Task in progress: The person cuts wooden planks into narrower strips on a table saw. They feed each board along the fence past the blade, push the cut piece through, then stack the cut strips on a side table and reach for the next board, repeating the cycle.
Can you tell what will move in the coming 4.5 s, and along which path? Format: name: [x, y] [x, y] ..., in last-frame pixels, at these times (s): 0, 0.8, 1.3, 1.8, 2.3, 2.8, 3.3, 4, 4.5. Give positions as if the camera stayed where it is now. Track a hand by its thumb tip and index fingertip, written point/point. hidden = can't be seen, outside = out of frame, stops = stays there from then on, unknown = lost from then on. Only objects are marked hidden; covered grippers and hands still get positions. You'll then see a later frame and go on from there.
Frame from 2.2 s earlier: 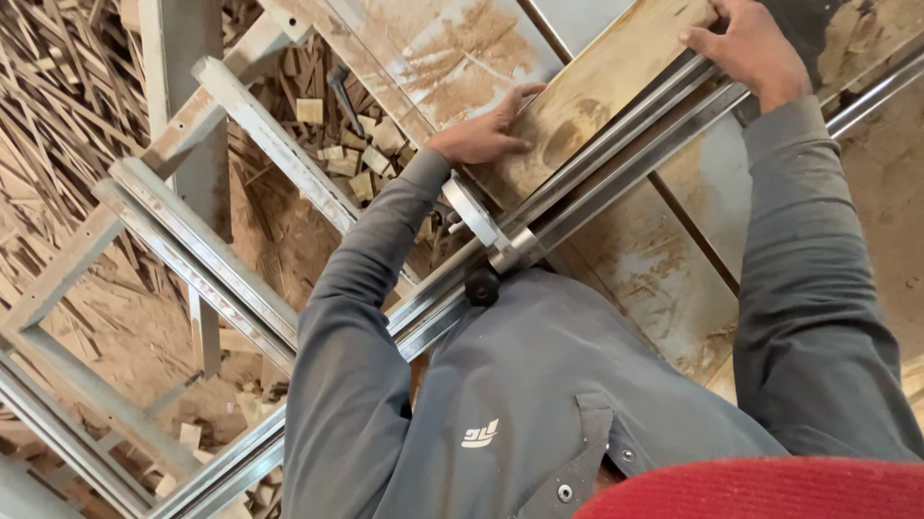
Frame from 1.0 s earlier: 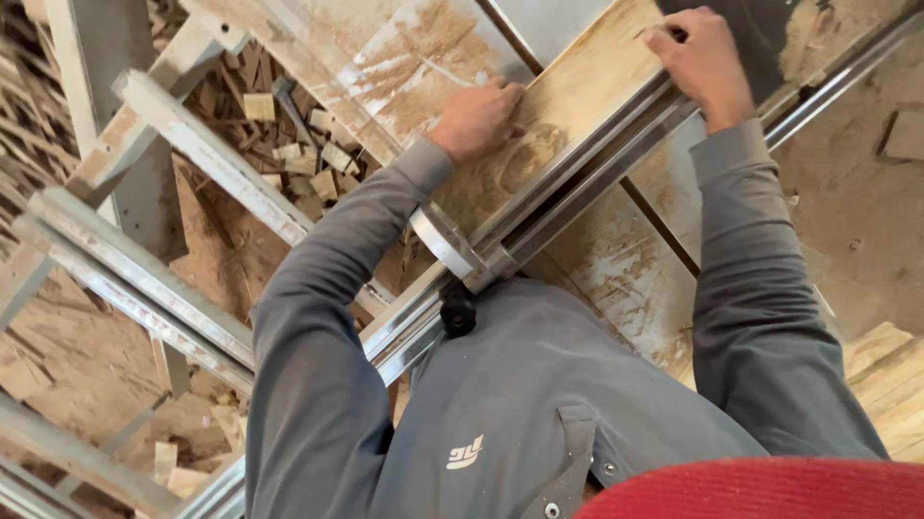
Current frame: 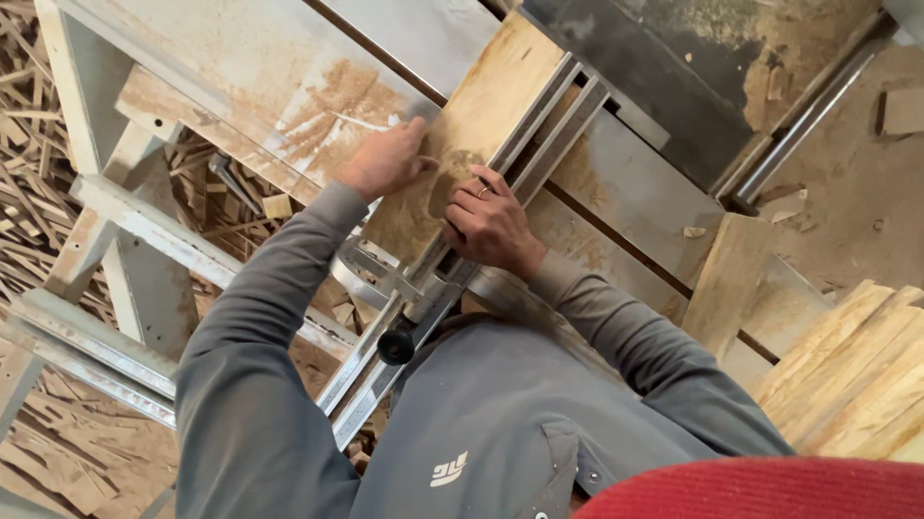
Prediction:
pale wooden board with dark knot: [465, 137] [450, 124] [505, 142] [481, 150] [635, 127] outside outside outside hidden
sliding saw table with metal fence: [508, 176] [512, 171] [558, 201] [569, 275] stops
left hand: [435, 164]/[416, 136] [420, 146]/[407, 117] [459, 168]/[442, 151] [468, 180]/[462, 172] [576, 184]/[592, 139] outside outside outside outside
right hand: [444, 218]/[453, 216] [432, 209]/[443, 210] [479, 251]/[481, 234] [588, 372]/[593, 362] outside outside outside outside outside

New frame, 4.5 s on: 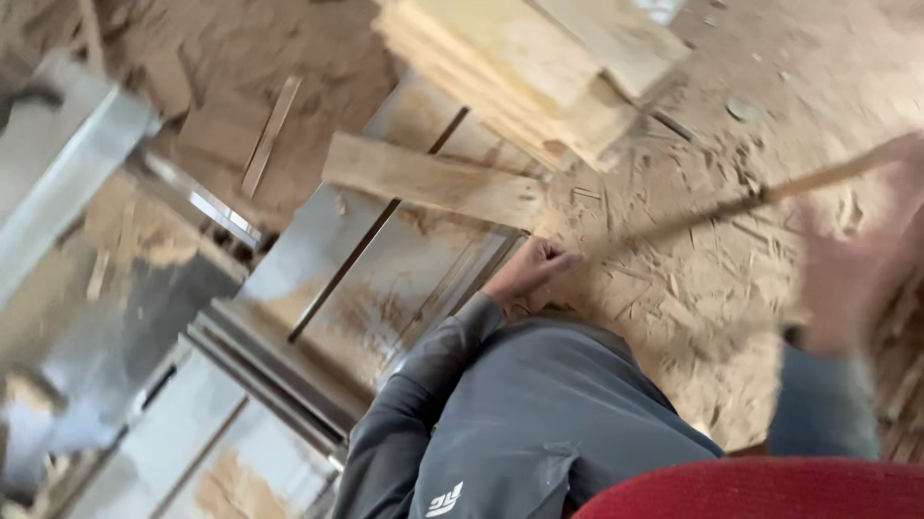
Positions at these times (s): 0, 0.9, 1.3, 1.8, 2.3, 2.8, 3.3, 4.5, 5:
pair of yellowish wooden boards: [498, 58] [515, 40] [481, 31] [482, 41] [405, 113] [325, 269] [344, 246] [271, 278] [102, 390]
left hand: [577, 254]/[561, 271] [597, 154]/[605, 154] [565, 155]/[587, 162] [497, 119]/[512, 108] [422, 150]/[365, 128] [408, 274]/[310, 261] [309, 333]/[242, 304] [338, 288]/[412, 258] [196, 452]/[137, 448]
right hand: [716, 206]/[829, 130] [610, 92]/[605, 58] [565, 139]/[566, 88] [541, 131]/[550, 49] [532, 179]/[493, 130] [452, 291]/[389, 254] [354, 184]/[321, 228] [298, 202]/[288, 221] [92, 357]/[84, 319]

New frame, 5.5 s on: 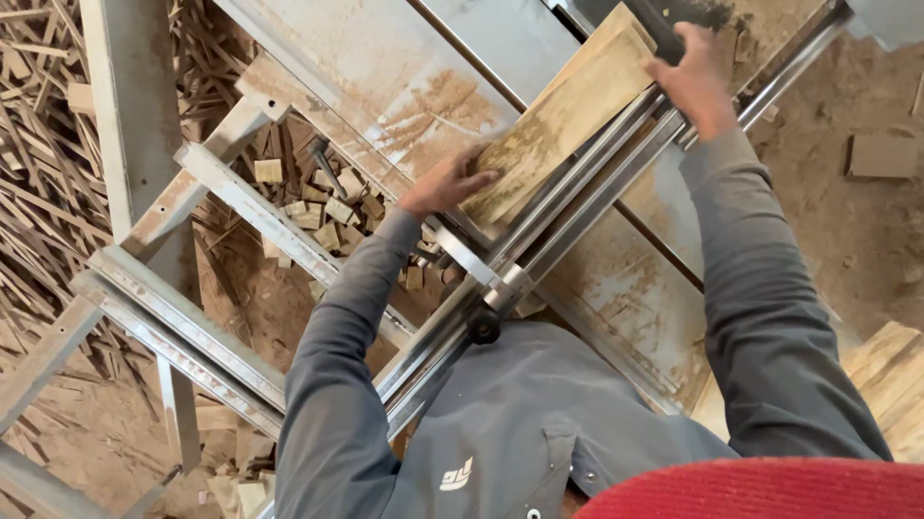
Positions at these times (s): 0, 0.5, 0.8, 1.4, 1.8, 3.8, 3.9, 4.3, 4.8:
pair of yellowish wooden boards: [563, 123] [560, 140] [554, 164] [554, 169] [553, 167] [548, 183] [549, 181] [547, 180] [547, 173]
left hand: [495, 176]/[493, 142] [484, 200]/[487, 165] [483, 209]/[483, 179] [473, 213]/[474, 194] [475, 210]/[472, 192] [451, 250]/[452, 236] [450, 247]/[451, 240] [447, 248]/[449, 228] [420, 234]/[438, 193]
right hand: [643, 55]/[681, 11] [623, 74]/[641, 60] [626, 90]/[642, 82] unknown

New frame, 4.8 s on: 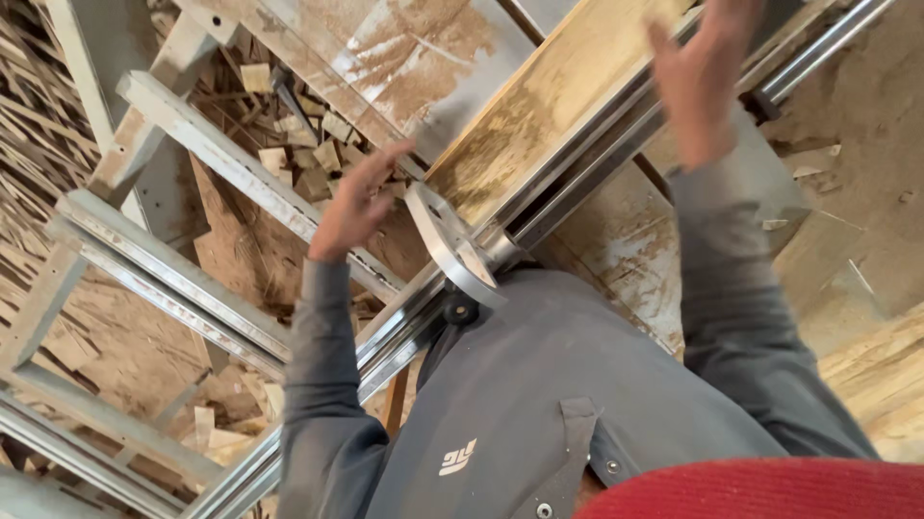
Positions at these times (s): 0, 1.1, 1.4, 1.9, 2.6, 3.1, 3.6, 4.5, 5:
pair of yellowish wooden boards: [556, 104] [490, 6] outside outside outside [499, 36] [583, 33] [553, 59] [548, 86]
sliding saw table with metal fence: [606, 144] [551, 44] outside outside [518, 11] [571, 85] [585, 164] [585, 164] [593, 141]
left hand: [397, 185]/[416, 137] [441, 41]/[424, 9] outside outside [426, 1]/outside [490, 49]/[496, 32] outside [481, 127]/[505, 57] [479, 120]/[471, 100]
right hand: [641, 27]/outside [446, 102]/[446, 96] [388, 57]/[388, 50] outside [419, 75]/[419, 70] [476, 128]/[480, 122] [570, 48]/outside outside outside

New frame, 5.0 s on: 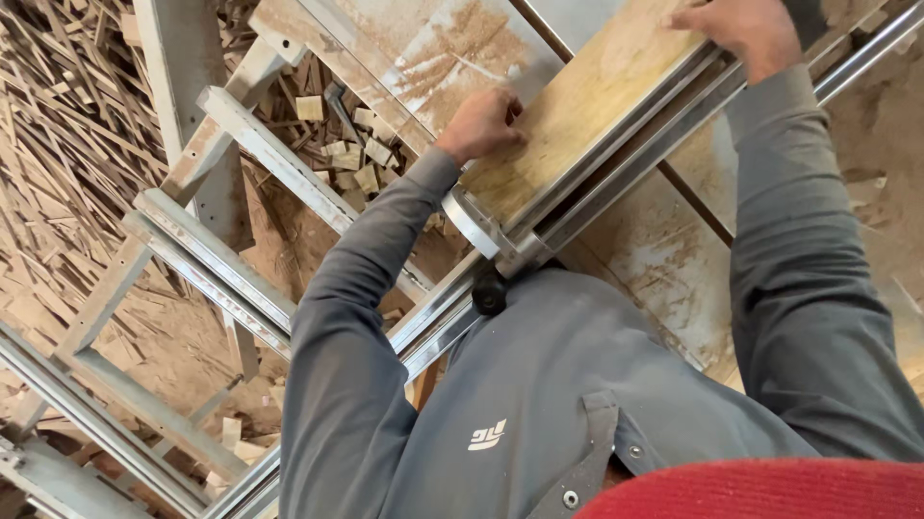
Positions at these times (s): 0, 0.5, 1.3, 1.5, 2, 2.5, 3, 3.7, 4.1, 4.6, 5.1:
pair of yellowish wooden boards: [585, 108] [593, 109] [579, 96] [562, 91] [516, 50] [517, 53] [519, 34] [507, 26] [494, 10] outside outside
sliding saw table with metal fence: [628, 144] [634, 149] [635, 130] [619, 126] [577, 78] [594, 112] [581, 99] [593, 90] [604, 130] stops
left hand: [521, 136]/[515, 119] [533, 144]/[512, 123] [537, 135]/[510, 111] [522, 127]/[494, 106] [478, 78]/[446, 61] [472, 75]/[450, 63] [474, 59]/[456, 42] [470, 68]/[475, 51] [472, 49]/[474, 47] [472, 21]/outside [766, 314]/[809, 279]
right hand: [667, 20]/outside [669, 15]/outside [546, 170]/[556, 171] [535, 168]/[541, 170] [492, 119]/[499, 119] [492, 131]/[503, 125] [485, 108]/[498, 107] [485, 103]/[492, 107] [511, 175]/[518, 170] [715, 358]/[734, 363] [680, 412]/[813, 463]

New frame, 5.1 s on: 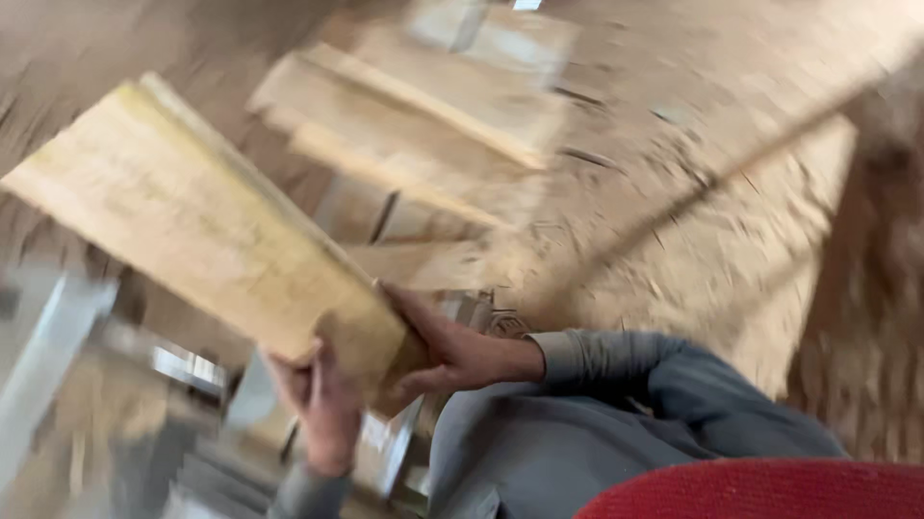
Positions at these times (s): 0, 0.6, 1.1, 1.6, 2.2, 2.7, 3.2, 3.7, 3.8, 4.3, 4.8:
pair of yellowish wooden boards: [231, 238] outside outside hidden hidden hidden hidden hidden hidden hidden hidden
pair of brownish wooden boards: [448, 94] [448, 94] [448, 94] [448, 94] [438, 102] [431, 101] [377, 142] [317, 306] [311, 319] [310, 348] [322, 377]
left hand: [317, 350]/[289, 330] [579, 377]/[599, 353] [550, 346]/[568, 324] [540, 315]/[525, 331] [485, 195]/[475, 190] [462, 199]/[442, 198] [429, 199]/[389, 192] [367, 294]/[334, 281] [360, 319]/[334, 300] [351, 353]/[359, 313] [338, 340]/[310, 343]
right hand: [402, 386]/[388, 282] outside outside [687, 238]/[727, 203] [508, 144]/[494, 59] [518, 143]/[488, 54] [498, 143]/[456, 113] [430, 297]/[393, 253] [429, 292]/[394, 243] [411, 337]/[376, 283] [396, 371]/[355, 332]

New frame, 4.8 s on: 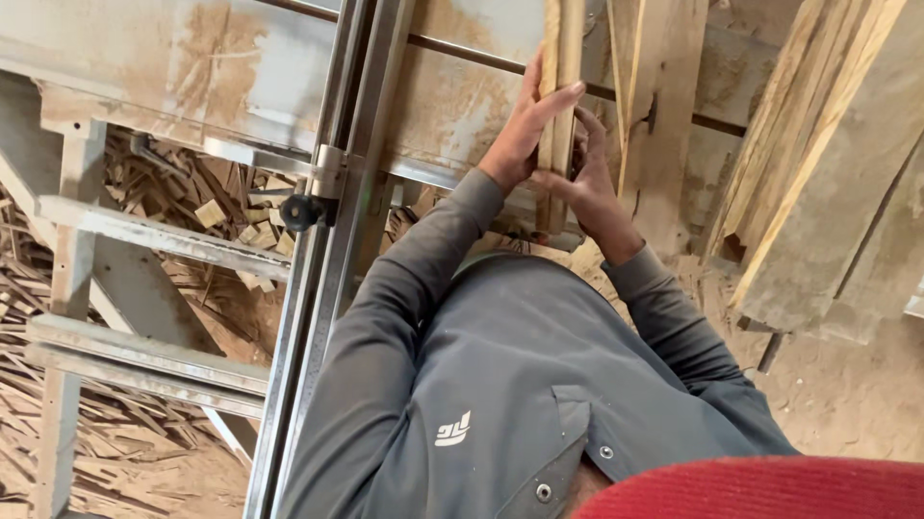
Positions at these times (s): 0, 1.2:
pair of brownish wooden boards: [559, 94] outside
sliding saw table with metal fence: [364, 65] [380, 40]
left hand: [572, 91]/[550, 48] outside
right hand: [541, 175]/[573, 110] [315, 199]/[297, 165]

